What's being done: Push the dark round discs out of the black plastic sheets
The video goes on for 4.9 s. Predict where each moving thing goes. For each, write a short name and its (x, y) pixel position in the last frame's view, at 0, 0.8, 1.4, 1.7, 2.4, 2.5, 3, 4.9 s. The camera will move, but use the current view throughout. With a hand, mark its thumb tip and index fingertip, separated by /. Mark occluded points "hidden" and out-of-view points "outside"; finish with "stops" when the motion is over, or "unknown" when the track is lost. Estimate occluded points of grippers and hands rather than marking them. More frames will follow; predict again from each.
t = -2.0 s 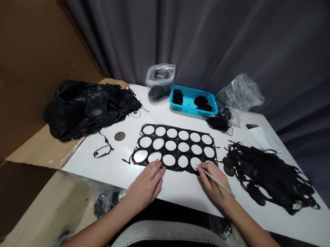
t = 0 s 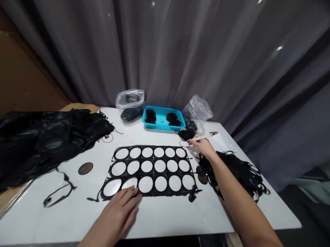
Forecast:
white pen-like pick tool: (200, 138) (194, 145) (203, 131) (192, 141) (198, 162) (197, 164) (199, 168) (209, 131)
thin black ring: (184, 143) hidden hidden (172, 150) (173, 181) (172, 184) (171, 188) hidden
left hand: (136, 207)/(144, 196) (144, 171)/(151, 166) (144, 166)/(151, 161) (153, 151)/(166, 150) (172, 185)/(175, 172) (174, 188)/(173, 172) (171, 185)/(170, 176) unknown
right hand: (190, 139)/(192, 142) (191, 143)/(188, 143) (190, 132)/(192, 136) (182, 143)/(186, 148) (183, 167)/(190, 171) (183, 170)/(189, 173) (185, 175)/(190, 179) (197, 129)/(200, 133)

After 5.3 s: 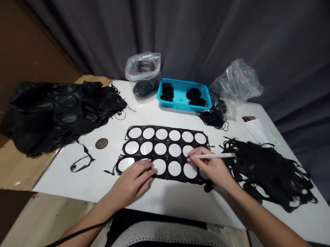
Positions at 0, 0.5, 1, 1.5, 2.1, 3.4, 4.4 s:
white pen-like pick tool: (211, 156) (192, 172) (190, 173) (199, 151) (237, 180) (244, 158) (211, 164)
left hand: (149, 178)/(159, 170) (161, 195)/(171, 179) (161, 193)/(172, 179) (159, 193)/(171, 180) (167, 189)/(177, 177) (190, 192)/(203, 179) (194, 176)/(200, 158)
right hand: (192, 155)/(193, 159) (177, 174)/(179, 179) (177, 174)/(179, 179) (194, 146)/(191, 147) (215, 163)/(213, 165) (238, 152)/(232, 153) (210, 154)/(205, 154)

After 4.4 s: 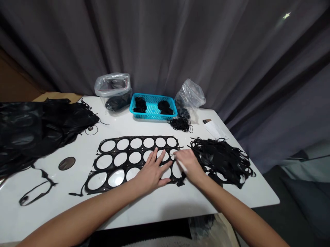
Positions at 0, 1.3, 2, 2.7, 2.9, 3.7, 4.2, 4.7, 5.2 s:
white pen-like pick tool: (181, 165) (177, 151) (201, 126) (171, 142) (170, 142) (182, 133) (174, 156) (173, 153) (168, 171)
small bunch of thin black rings: hidden hidden hidden hidden hidden (170, 142) (160, 158) stops
left hand: (170, 180)/(172, 161) (169, 165)/(169, 150) (160, 167)/(161, 149) (157, 166)/(158, 151) (158, 166)/(159, 151) (157, 168)/(159, 155) (157, 181)/(160, 164) stops
right hand: (180, 156)/(176, 157) (173, 145)/(172, 147) (196, 124)/(197, 126) (161, 146)/(161, 148) (161, 146)/(161, 149) (172, 136)/(176, 140) (163, 158)/(164, 161) (162, 158)/(165, 162) (162, 165)/(160, 166)

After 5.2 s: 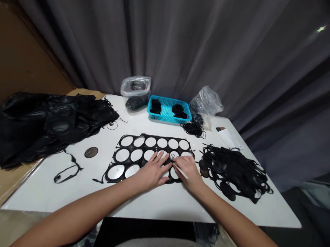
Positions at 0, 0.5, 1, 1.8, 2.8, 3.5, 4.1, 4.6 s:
white pen-like pick tool: (180, 171) (205, 141) (192, 178) (202, 147) (177, 168) (174, 158) (173, 152) (172, 141)
small bunch of thin black rings: (174, 158) (189, 146) (177, 173) (187, 149) (168, 161) (162, 158) (166, 149) (161, 144)
left hand: (168, 179)/(173, 163) (168, 181)/(173, 167) (168, 198)/(175, 183) (162, 199)/(171, 183) (155, 200)/(161, 186) (158, 181)/(161, 166) (157, 182)/(161, 168) (160, 166)/(161, 153)
right hand: (175, 164)/(173, 165) (193, 143)/(196, 147) (179, 178)/(178, 182) (191, 147)/(193, 151) (176, 164)/(171, 164) (163, 162)/(166, 165) (172, 150)/(170, 152) (164, 145)/(168, 148)

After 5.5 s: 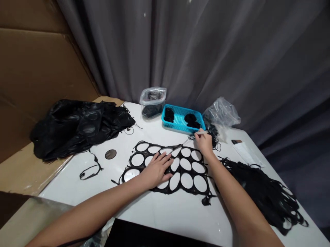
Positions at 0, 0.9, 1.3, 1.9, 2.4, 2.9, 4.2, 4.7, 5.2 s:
white pen-like pick tool: (201, 133) (173, 149) (174, 151) (182, 137) (165, 146) (161, 151) (148, 147) (147, 157) (151, 143)
small bunch of thin black rings: (192, 136) (161, 151) (161, 151) (173, 140) (151, 151) (148, 151) (133, 151) stops
left hand: (172, 175)/(174, 161) (161, 172)/(163, 159) (161, 172)/(163, 159) (161, 172)/(163, 159) (152, 172)/(152, 158) (152, 172)/(152, 157) (145, 175)/(145, 161) stops
right hand: (194, 134)/(193, 137) (164, 154)/(167, 157) (164, 154)/(165, 156) (180, 139)/(179, 141) (156, 151)/(158, 153) (153, 155)/(154, 158) (141, 152)/(143, 154) (142, 155)/(141, 158) (144, 147)/(146, 149)

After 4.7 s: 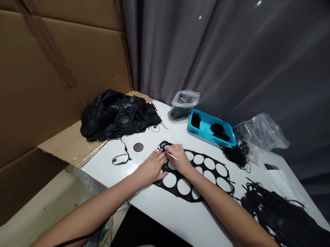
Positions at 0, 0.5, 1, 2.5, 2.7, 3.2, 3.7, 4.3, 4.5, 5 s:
white pen-like pick tool: (171, 155) (179, 142) (175, 146) (235, 119) (247, 119) (227, 119) (208, 134) (176, 160) (174, 160) (188, 137)
small bunch of thin black rings: (164, 146) (166, 145) (164, 145) (214, 122) (226, 121) (221, 122) (218, 129) stops
left hand: (167, 172)/(170, 159) (166, 172)/(169, 158) (167, 172)/(169, 158) (165, 165)/(167, 156) (164, 157)/(166, 153) (162, 153)/(163, 151) (159, 153)/(162, 151) (158, 178)/(162, 166) stops
right hand: (167, 152)/(165, 155) (171, 145)/(173, 147) (167, 150)/(169, 152) (215, 118)/(223, 123) (225, 119)/(233, 122) (219, 121)/(225, 122) unknown

